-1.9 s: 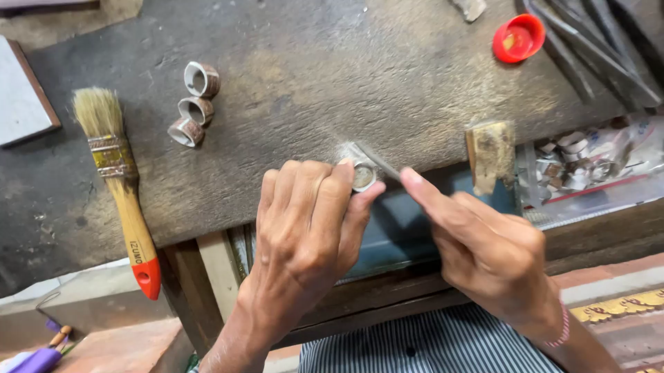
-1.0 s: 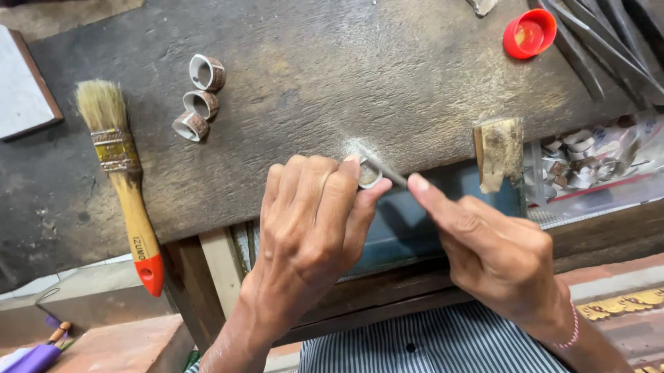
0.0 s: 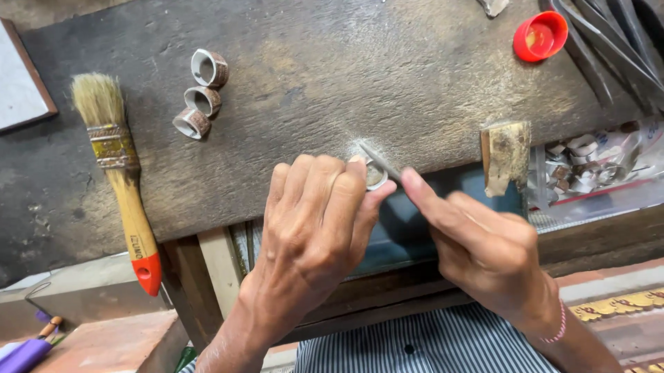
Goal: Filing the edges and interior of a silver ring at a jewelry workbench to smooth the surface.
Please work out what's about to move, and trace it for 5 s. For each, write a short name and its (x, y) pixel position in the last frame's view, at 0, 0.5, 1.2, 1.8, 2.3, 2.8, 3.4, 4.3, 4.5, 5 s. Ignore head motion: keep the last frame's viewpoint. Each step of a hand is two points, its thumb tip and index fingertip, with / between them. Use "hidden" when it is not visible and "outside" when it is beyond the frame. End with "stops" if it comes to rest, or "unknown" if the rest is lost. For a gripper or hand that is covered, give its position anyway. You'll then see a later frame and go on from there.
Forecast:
silver ring: (373, 176) (381, 192) (392, 205) (362, 215) (361, 200) (360, 200) (358, 193) (359, 195) (358, 195) (363, 196)
left hand: (390, 185)/(363, 174) (393, 213)/(373, 187) (396, 237)/(395, 186) (395, 244)/(359, 236) (382, 222)/(367, 220) (382, 228)/(343, 209) (382, 219)/(344, 171) (371, 206)/(356, 176) (373, 207)/(357, 173) (383, 218)/(359, 180)
right hand: (434, 210)/(413, 181) (431, 208)/(428, 170) (431, 215)/(427, 179) (434, 210)/(430, 177) (434, 209)/(427, 175) stops

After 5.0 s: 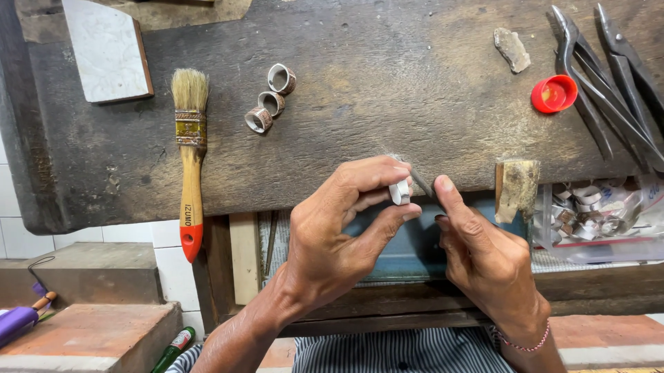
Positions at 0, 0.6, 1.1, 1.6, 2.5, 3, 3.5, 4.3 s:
left hand: (413, 214)/(400, 177) (411, 214)/(400, 175) (404, 208)/(409, 168) (387, 197)/(407, 173) (411, 225)/(412, 174) (403, 217)/(395, 176) (402, 208)/(397, 178) (406, 198)/(399, 165)

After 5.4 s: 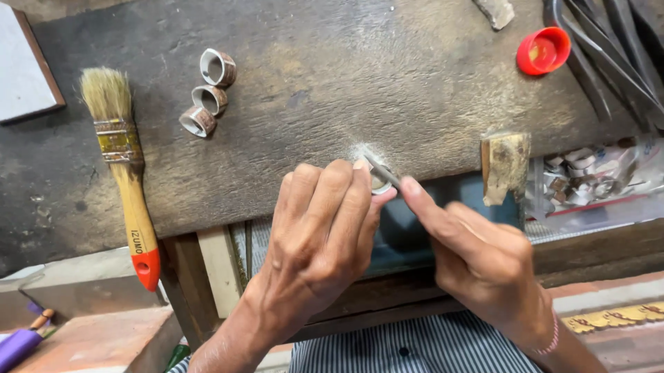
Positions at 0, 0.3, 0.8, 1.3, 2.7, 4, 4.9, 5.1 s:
thin metal file: (383, 172) (405, 174) (400, 179) (402, 186) (399, 175) (377, 150) (387, 154) (383, 167)
right hand: (439, 217)/(412, 190) (455, 221)/(432, 190) (452, 226)/(431, 198) (450, 230)/(431, 202) (452, 223)/(432, 195) (433, 204)/(410, 172) (436, 213)/(421, 175) (439, 217)/(413, 185)

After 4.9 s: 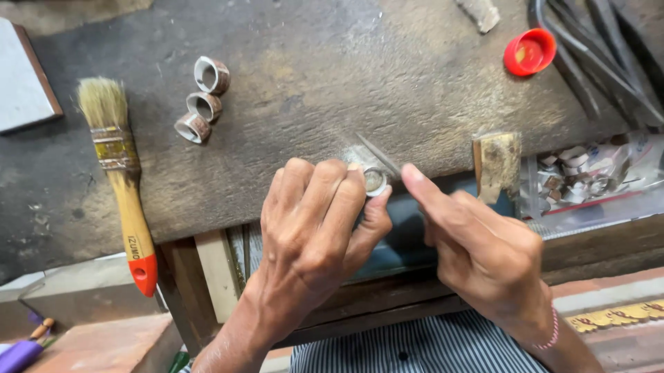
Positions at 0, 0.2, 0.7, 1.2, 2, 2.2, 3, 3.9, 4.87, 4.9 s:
silver ring: (372, 181) (374, 182) (375, 191) (375, 200) (362, 188) (357, 195) (330, 200) (319, 185) stops
thin metal file: (381, 155) (378, 168) (407, 164) (389, 178) (386, 175) stops
left hand: (379, 184)/(358, 185) (374, 184)/(361, 185) (385, 201)/(364, 186) (378, 231)/(372, 175) (367, 230)/(359, 171) (339, 218)/(354, 174) (330, 230)/(312, 210) (336, 220)/(311, 166) (335, 214)/(304, 157) (335, 215)/(303, 157)
right hand: (431, 214)/(415, 176) (434, 218)/(407, 186) (442, 219)/(443, 180) (430, 216)/(418, 181) stops

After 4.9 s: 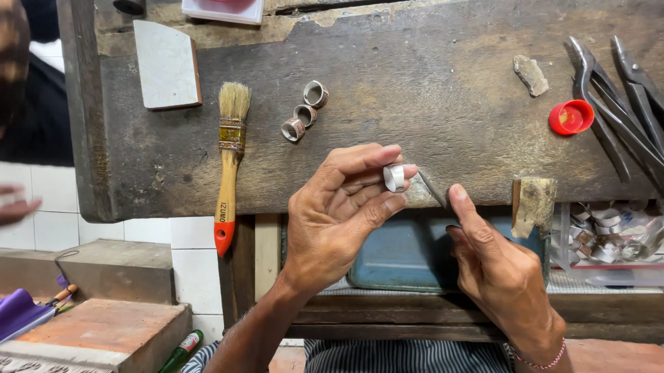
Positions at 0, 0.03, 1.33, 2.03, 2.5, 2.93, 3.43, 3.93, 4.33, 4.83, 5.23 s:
silver ring: (394, 177) (394, 177) (410, 190) (415, 188) (411, 180) (414, 187) (400, 183) (408, 185) (411, 183) (415, 188) (431, 198)
left hand: (401, 205)/(388, 156) (401, 205)/(388, 156) (413, 210)/(404, 179) (430, 210)/(421, 196) (415, 208)/(420, 186) (417, 213)/(411, 197) (411, 214)/(404, 169) (405, 205)/(392, 144) (411, 203)/(396, 148) (419, 209)/(412, 171) (447, 210)/(427, 188)
right hand: (458, 232)/(461, 198) (458, 232)/(461, 199) (467, 234)/(452, 201) (467, 238)/(453, 202) (457, 235)/(453, 202) (455, 235)/(453, 202) (461, 232)/(455, 205) (457, 235)/(455, 205) (457, 233)/(454, 202) (463, 238)/(463, 208) (473, 233)/(469, 205)

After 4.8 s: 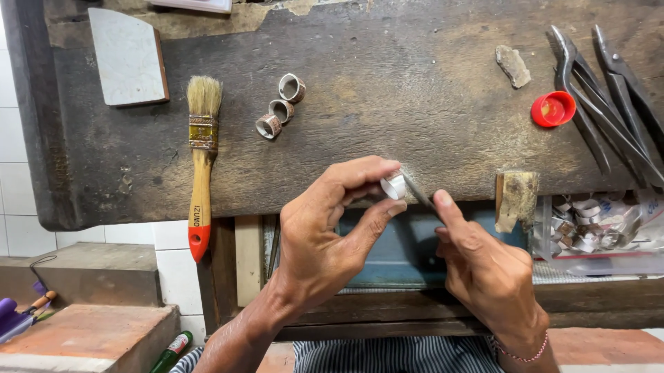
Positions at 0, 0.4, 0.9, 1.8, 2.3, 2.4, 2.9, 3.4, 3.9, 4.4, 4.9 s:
silver ring: (393, 185) (411, 195) (412, 191) stops
thin metal file: (417, 190) (427, 180) (429, 181) (423, 191) (435, 201) (423, 198) (431, 182) (426, 172) (425, 184) (432, 200) (422, 196)
left hand: (399, 207)/(390, 168) (427, 207)/(406, 186) (429, 220)/(404, 176) (426, 207)/(403, 182) (427, 204)/(402, 188) (427, 202)/(402, 188) (423, 202)/(402, 192) (421, 202)/(403, 195) (419, 202)/(401, 200) (416, 199)/(400, 200) (417, 200)/(400, 207)
right hand: (445, 234)/(445, 204) (455, 228)/(451, 200) (455, 237)/(452, 199) (464, 248)/(450, 212) (471, 254)/(461, 218) (463, 257)/(451, 220) (474, 237)/(459, 202) (471, 231)/(456, 199) (480, 241)/(454, 207) (478, 248)/(454, 219) (472, 250)/(449, 220)

